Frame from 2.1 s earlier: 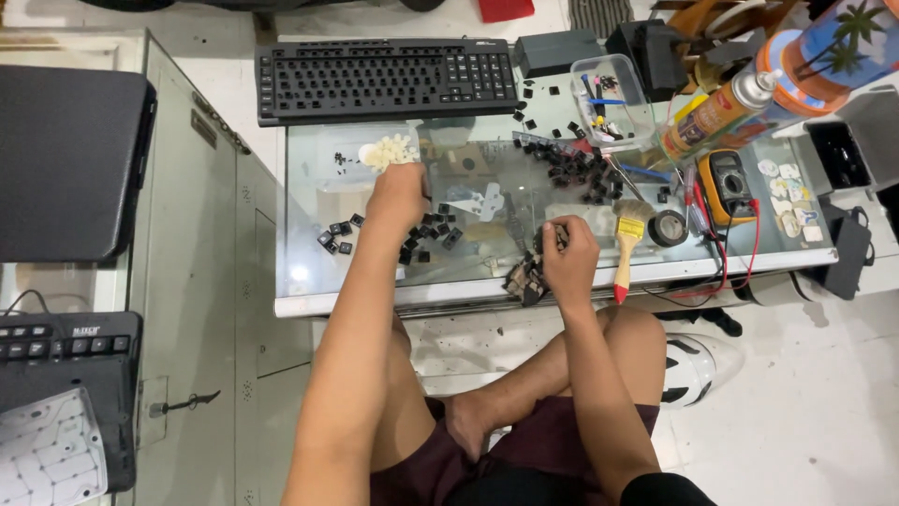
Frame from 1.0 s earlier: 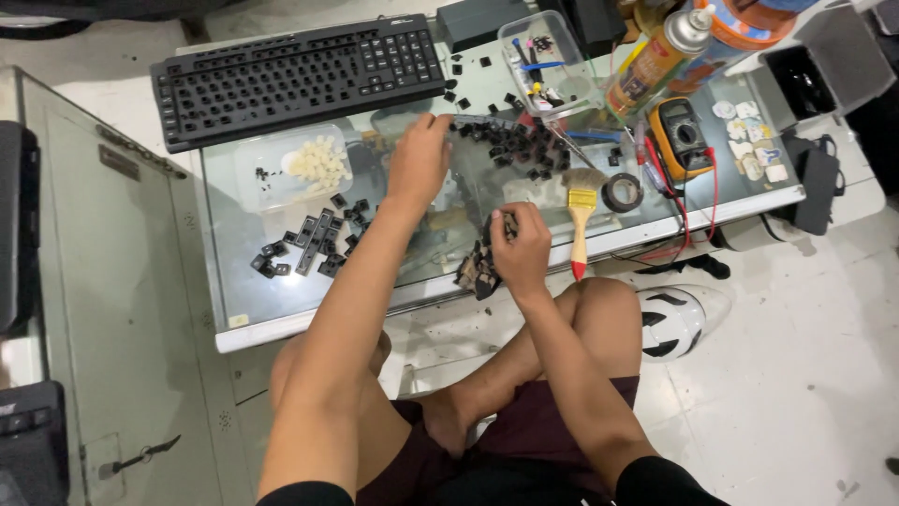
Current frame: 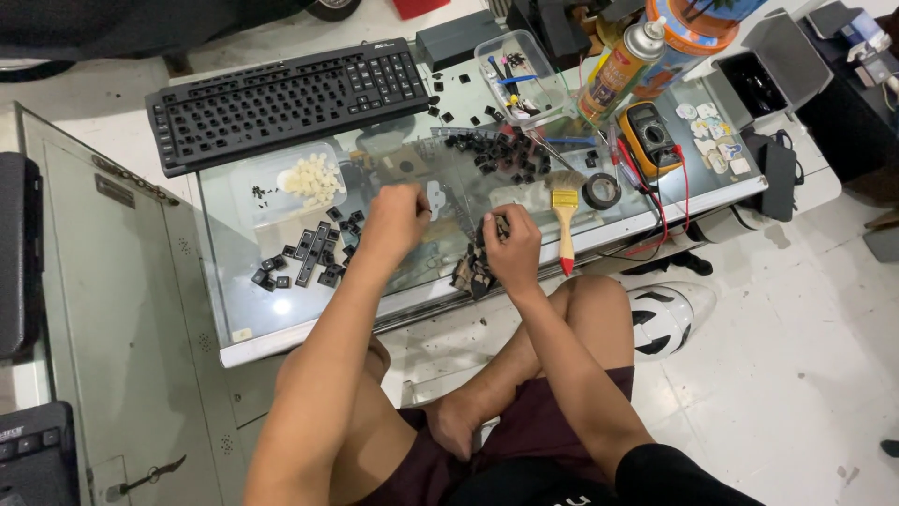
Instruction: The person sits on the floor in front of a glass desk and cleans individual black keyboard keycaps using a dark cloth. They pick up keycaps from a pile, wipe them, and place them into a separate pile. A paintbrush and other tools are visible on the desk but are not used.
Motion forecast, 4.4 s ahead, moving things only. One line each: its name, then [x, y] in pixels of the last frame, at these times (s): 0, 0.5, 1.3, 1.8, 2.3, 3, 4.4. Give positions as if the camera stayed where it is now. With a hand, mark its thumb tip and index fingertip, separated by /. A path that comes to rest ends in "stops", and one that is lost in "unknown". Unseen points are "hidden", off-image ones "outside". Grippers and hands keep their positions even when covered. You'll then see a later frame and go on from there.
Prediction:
dark patterned cloth: [475, 267] [470, 267] [463, 273] [455, 266] [464, 273] [466, 271] [469, 257]
black keycap: [420, 209] [437, 191] [424, 193] [452, 221] hidden hidden hidden
left hand: [425, 217]/[425, 214] [437, 197]/[446, 185] [421, 197]/[416, 169] [458, 225]/[444, 201] [453, 242]/[442, 219] [312, 232]/[315, 229] [425, 178]/[420, 160]
right hand: [492, 211]/[490, 217] [490, 210]/[487, 216] [486, 215]/[483, 223] [469, 194]/[469, 191] [486, 188]/[487, 192] [471, 217]/[476, 224] [484, 200]/[484, 206]

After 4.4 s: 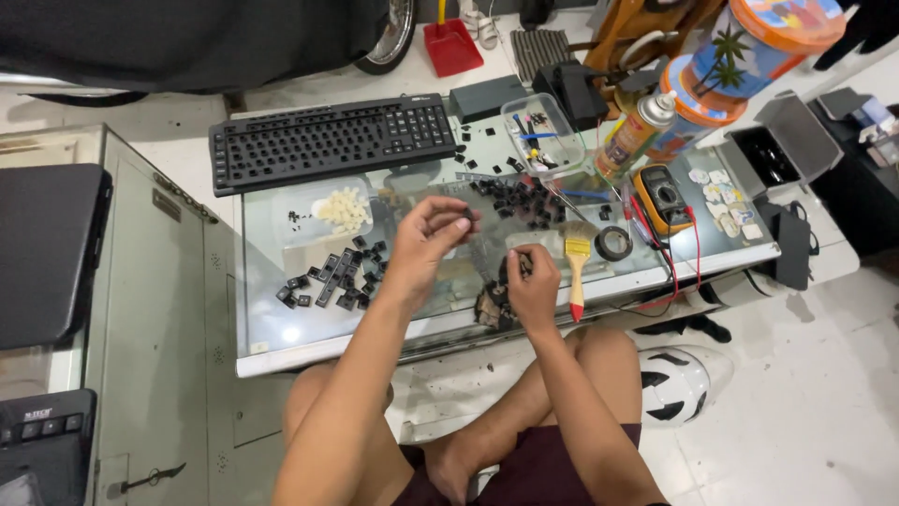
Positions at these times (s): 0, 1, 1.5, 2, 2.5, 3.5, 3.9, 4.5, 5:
dark patterned cloth: [497, 301] [500, 286] [491, 288] [485, 285] [490, 281] [477, 316] [495, 312] [483, 305] [490, 302]
black keycap: [469, 216] [470, 250] hidden hidden hidden hidden hidden hidden hidden
black keycap: hidden hidden hidden [471, 191] [478, 221] [487, 264] hidden hidden hidden
left hand: [468, 224]/[464, 207] [484, 258]/[487, 249] [381, 257]/[383, 252] [466, 198]/[469, 192] [476, 227]/[475, 218] [494, 273]/[493, 262] [412, 270]/[406, 268] [394, 234]/[396, 224] [471, 206]/[466, 201]
right hand: [516, 248]/[515, 254] [523, 220]/[530, 224] [506, 264]/[511, 268] [506, 263]/[510, 267] [516, 253]/[517, 258] [492, 239]/[490, 245] [503, 261]/[511, 265] [498, 259]/[504, 267] [505, 255]/[510, 263]

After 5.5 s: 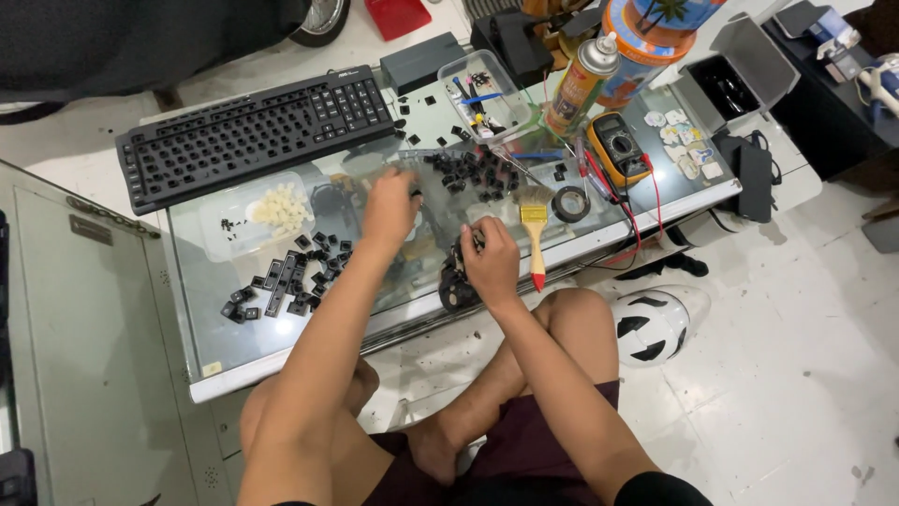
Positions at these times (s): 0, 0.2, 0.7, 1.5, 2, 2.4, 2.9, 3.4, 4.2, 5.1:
dark patterned cloth: [457, 281] [455, 280] [462, 268] [468, 282] [452, 285] [444, 285] [450, 273] [437, 292] [441, 294] [470, 278]
black keycap: [416, 193] [416, 197] [424, 216] [410, 247] hidden hidden hidden hidden hidden hidden
black keycap: hidden hidden hidden hidden hidden [416, 189] [430, 225] [425, 238] hidden hidden
left hand: [420, 199]/[415, 182] [417, 207]/[416, 201] [423, 222]/[419, 210] [432, 253]/[428, 245] [408, 208]/[397, 199] [428, 190]/[425, 187] [426, 226]/[423, 213] [422, 240]/[420, 228] [429, 211]/[422, 202] [429, 240]/[423, 225]
right hand: [466, 227]/[472, 237] [468, 226]/[472, 237] [499, 200]/[492, 210] [470, 214]/[477, 228] [466, 231]/[472, 241] [461, 231]/[467, 242] [492, 210]/[487, 217] [452, 198]/[456, 210] [460, 237]/[466, 248] [502, 203]/[496, 218]

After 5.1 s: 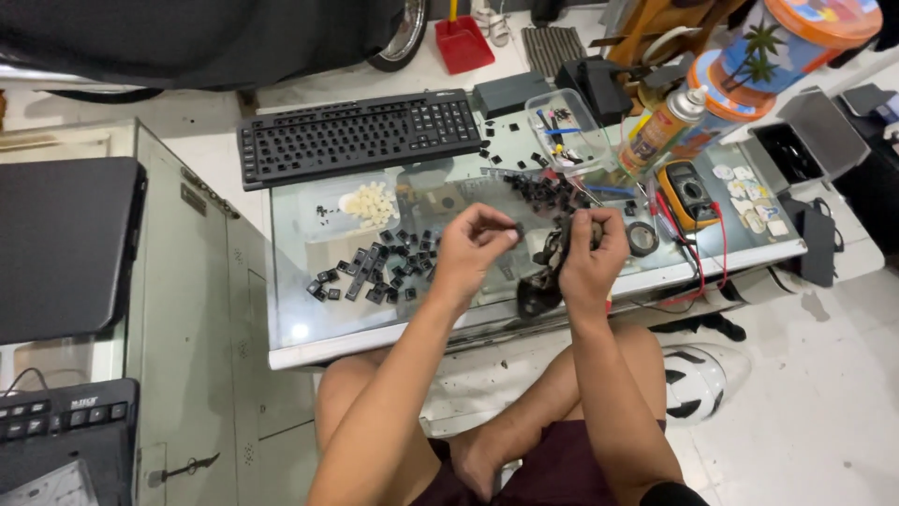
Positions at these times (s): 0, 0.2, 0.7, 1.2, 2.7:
dark patterned cloth: [544, 277] [531, 286] [527, 290] [541, 288] [532, 285]
black keycap: [518, 228] [537, 241] [526, 248] hidden hidden
left hand: [515, 234]/[511, 221] [536, 245]/[533, 230] [525, 254]/[523, 245] [451, 249]/[454, 248] [544, 213]/[542, 205]
right hand: [586, 211]/[576, 225] [539, 199]/[542, 213] [537, 210]/[537, 223] [554, 236]/[556, 251] [550, 238]/[553, 249]

